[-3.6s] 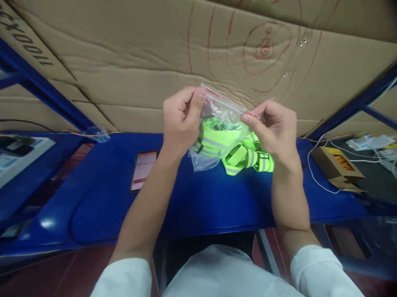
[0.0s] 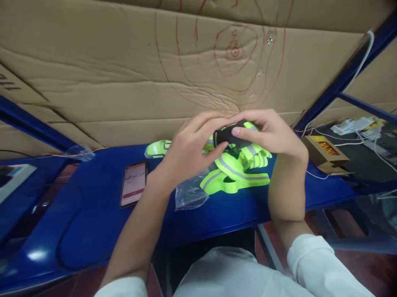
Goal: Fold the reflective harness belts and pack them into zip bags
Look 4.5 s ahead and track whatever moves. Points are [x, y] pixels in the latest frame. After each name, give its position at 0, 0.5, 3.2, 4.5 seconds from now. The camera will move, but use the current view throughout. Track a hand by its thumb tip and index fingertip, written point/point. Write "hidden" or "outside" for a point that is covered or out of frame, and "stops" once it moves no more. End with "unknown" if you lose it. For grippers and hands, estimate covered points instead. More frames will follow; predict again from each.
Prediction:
neon reflective harness belt: [234, 161] [227, 162] [204, 179] [227, 198]
left hand: [222, 141]/[230, 119] [213, 142]/[214, 130] unknown
right hand: [232, 131]/[226, 127] [218, 149]/[214, 125] [322, 152]/[321, 147] [298, 150]/[301, 128]

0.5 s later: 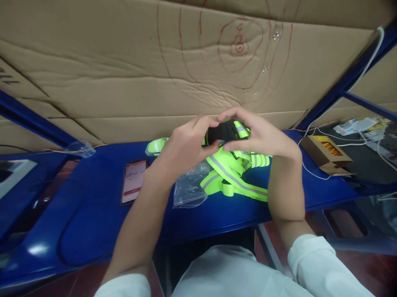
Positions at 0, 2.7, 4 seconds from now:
neon reflective harness belt: [230, 161] [205, 178] [232, 199]
right hand: [221, 147]/[217, 122] [325, 152]/[323, 147] [302, 150]/[306, 128]

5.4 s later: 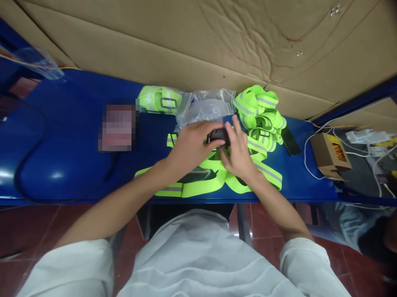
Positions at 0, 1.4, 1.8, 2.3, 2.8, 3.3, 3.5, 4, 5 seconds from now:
neon reflective harness belt: [211, 169] [238, 124] [227, 121] [229, 135] [250, 127] [233, 135] [239, 133] [256, 125] [258, 115]
left hand: [221, 141]/[223, 130] [268, 1]/[239, 31] [283, 72]/[281, 46] [276, 102]/[279, 78] [294, 134]/[289, 110] [268, 124]/[265, 117] [277, 120]/[270, 103] [284, 139]/[272, 143] [271, 137]/[268, 131]
right hand: [223, 147]/[227, 121] [274, 42]/[234, 53] [291, 11]/[261, 88] [291, 66]/[272, 52] [333, 26]/[301, 42] [241, 105]/[241, 42] [250, 84]/[243, 52] [350, 20]/[273, 83] [308, 53]/[287, 65]

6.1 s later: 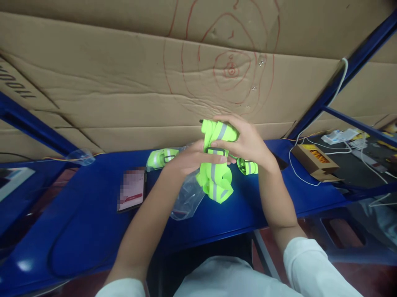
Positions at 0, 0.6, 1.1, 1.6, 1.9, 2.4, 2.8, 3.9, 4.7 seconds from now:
neon reflective harness belt: [216, 160] [217, 152] [216, 148] [215, 150] [217, 147] [215, 151] [213, 150] [208, 150] [211, 150]
left hand: [230, 162]/[232, 151] [230, 166]/[234, 154] [234, 157]/[231, 145] [215, 135]/[227, 139] [218, 125]/[225, 131] [221, 129]/[224, 128] [219, 130]/[222, 129] [218, 140]/[217, 132] [229, 158]/[230, 152]
right hand: [209, 145]/[211, 120] [223, 117]/[223, 127] [216, 120]/[221, 122] [223, 120]/[218, 112] [223, 118]/[217, 113] [216, 124]/[210, 113] [215, 125]/[211, 115] [210, 128]/[209, 120] [214, 135]/[217, 132]

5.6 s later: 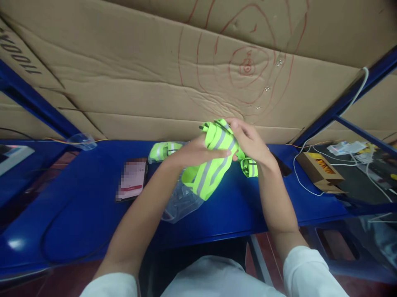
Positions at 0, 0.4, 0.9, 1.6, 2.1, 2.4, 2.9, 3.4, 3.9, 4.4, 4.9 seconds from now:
neon reflective harness belt: [215, 157] [221, 152] [233, 139] [232, 136] [229, 139] [230, 140] [229, 142] [241, 137] [234, 137] [230, 141] [232, 141]
left hand: [234, 153]/[234, 149] [237, 154]/[235, 140] [233, 138]/[234, 133] [236, 147]/[232, 134] [231, 145]/[224, 141] [234, 150]/[230, 138] [237, 157]/[234, 144] [255, 161]/[248, 153] [239, 160]/[239, 146] [233, 160]/[231, 148] [239, 162]/[238, 150]
right hand: [224, 127]/[217, 126] [217, 132]/[222, 116] [229, 123]/[238, 107] [227, 121]/[235, 108] [225, 125]/[233, 110] [223, 126]/[231, 110] [220, 128]/[229, 115] [236, 119]/[245, 106] [234, 120]/[243, 114] [240, 111]/[231, 124] [242, 107]/[232, 122]

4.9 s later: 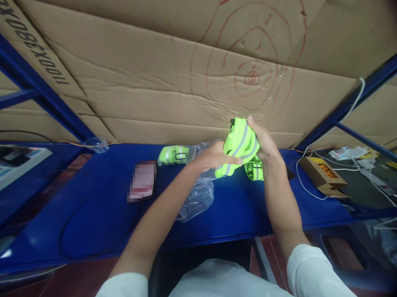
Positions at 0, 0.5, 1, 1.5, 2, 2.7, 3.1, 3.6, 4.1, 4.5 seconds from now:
neon reflective harness belt: [239, 145] [231, 146] [229, 146] [229, 142] [248, 136] [242, 132] [236, 128] [237, 126] [224, 135] [231, 130]
left hand: [246, 164]/[245, 153] [238, 162]/[238, 149] [239, 162]/[234, 153] [238, 156]/[229, 157] [240, 135]/[229, 138] [245, 142]/[234, 140] [236, 134]/[223, 131] [232, 133]/[227, 118] [212, 132]/[214, 132] [222, 126]/[220, 123]
right hand: [249, 115]/[239, 128] [246, 125]/[233, 129] [219, 152]/[221, 125] [220, 143]/[222, 133] [262, 112]/[235, 121] [252, 113]/[237, 117] [250, 111]/[229, 117] [241, 118]/[232, 119] unknown

